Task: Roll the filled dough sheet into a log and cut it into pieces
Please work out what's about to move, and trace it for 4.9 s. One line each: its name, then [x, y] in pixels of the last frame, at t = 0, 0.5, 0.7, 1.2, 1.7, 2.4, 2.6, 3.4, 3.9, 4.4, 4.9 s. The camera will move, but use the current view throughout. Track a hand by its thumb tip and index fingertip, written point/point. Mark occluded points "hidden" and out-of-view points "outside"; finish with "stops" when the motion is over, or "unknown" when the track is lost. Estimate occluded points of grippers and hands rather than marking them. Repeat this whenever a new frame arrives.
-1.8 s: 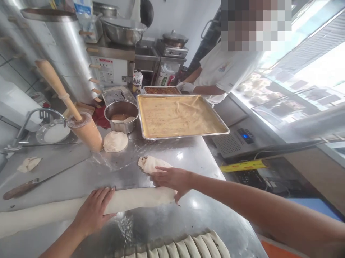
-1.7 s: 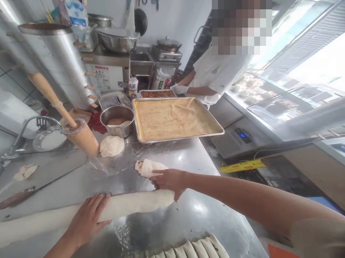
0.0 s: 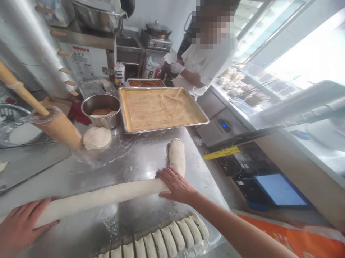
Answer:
long filled dough log: [108, 195] [118, 188] [101, 189] [93, 192] [94, 192] [86, 194] [85, 196] [93, 198] [121, 195] [105, 196] [113, 189]
cleaver with wooden handle: [23, 165] [23, 165] [23, 165] [23, 165] [23, 165] [23, 165] [23, 165] [23, 165] [23, 165] [23, 165] [33, 162]
right hand: [159, 198]/[156, 176] [95, 207]/[100, 184] [90, 202]/[93, 183] [63, 210]/[67, 186] outside [72, 209]/[77, 188] [73, 213]/[76, 191] [148, 196]/[148, 175] [163, 191]/[161, 175] [147, 193]/[149, 178] [62, 216]/[67, 191]

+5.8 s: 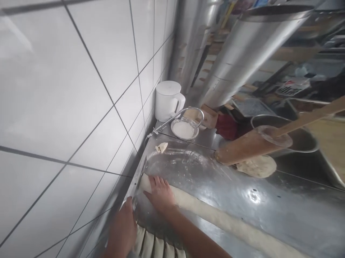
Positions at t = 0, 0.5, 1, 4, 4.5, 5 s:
long filled dough log: [224, 220] [220, 216] [227, 218] outside outside outside
cleaver with wooden handle: [137, 179] [147, 184] [148, 181] [188, 204] [188, 202] [196, 205]
left hand: [130, 209]/[132, 198] [136, 214]/[139, 199] [140, 205]/[142, 192] [187, 247]/[186, 226] [195, 243]/[192, 222] unknown
right hand: [146, 191]/[149, 177] [150, 184]/[153, 177] [152, 185]/[152, 175] [198, 212]/[197, 199] [206, 219]/[204, 201] [212, 222]/[208, 206]

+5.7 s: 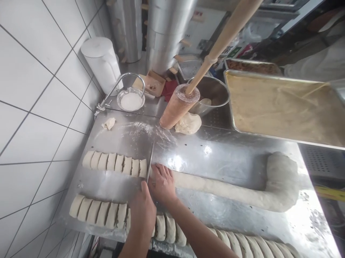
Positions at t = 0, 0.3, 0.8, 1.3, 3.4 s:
long filled dough log: [229, 191] [237, 194] [246, 198] [255, 200] [283, 211]
cleaver with wooden handle: [149, 166] [154, 168] [158, 167] [167, 177] [198, 179]
left hand: [142, 199]/[143, 185] [147, 205]/[148, 189] [155, 200]/[154, 185] [163, 214]/[162, 196] [200, 218]/[196, 200]
right hand: [152, 177]/[151, 165] [161, 179]/[161, 167] [166, 182]/[165, 168] [171, 183]/[170, 172] [204, 194]/[201, 180]

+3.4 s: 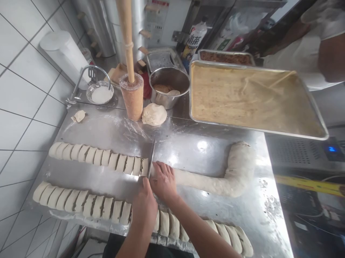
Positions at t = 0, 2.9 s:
long filled dough log: [213, 185] [250, 193]
right hand: [154, 175]/[153, 162] [197, 189]/[197, 175]

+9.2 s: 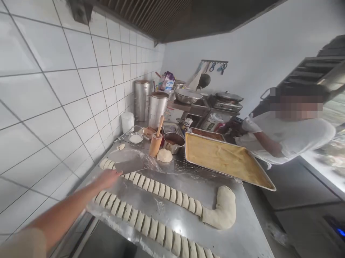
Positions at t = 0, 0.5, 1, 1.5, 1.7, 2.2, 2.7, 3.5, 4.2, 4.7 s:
long filled dough log: [224, 213] [224, 213] [224, 213] [233, 214] [235, 208] [208, 188] [205, 187] [210, 187] [205, 185] [201, 184]

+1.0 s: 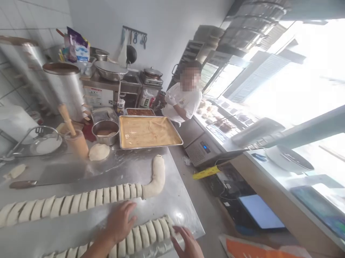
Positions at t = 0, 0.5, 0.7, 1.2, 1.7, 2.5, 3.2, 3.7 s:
long filled dough log: [157, 181] [163, 177] [164, 172] [145, 166] [143, 165] [147, 164] [143, 164] [140, 164]
left hand: [135, 215]/[137, 204] [165, 193]/[162, 177] [161, 180]/[159, 169] [135, 170]/[137, 159] [127, 169]/[126, 160] [150, 167]/[146, 158] [126, 169]/[124, 161] [115, 169]/[116, 162]
right hand: [170, 227]/[168, 216] [168, 176]/[161, 172] [169, 172]/[164, 164] [155, 170]/[154, 158] [158, 166]/[157, 157] [161, 164]/[160, 156] [159, 164]/[159, 154] [158, 164]/[158, 157]

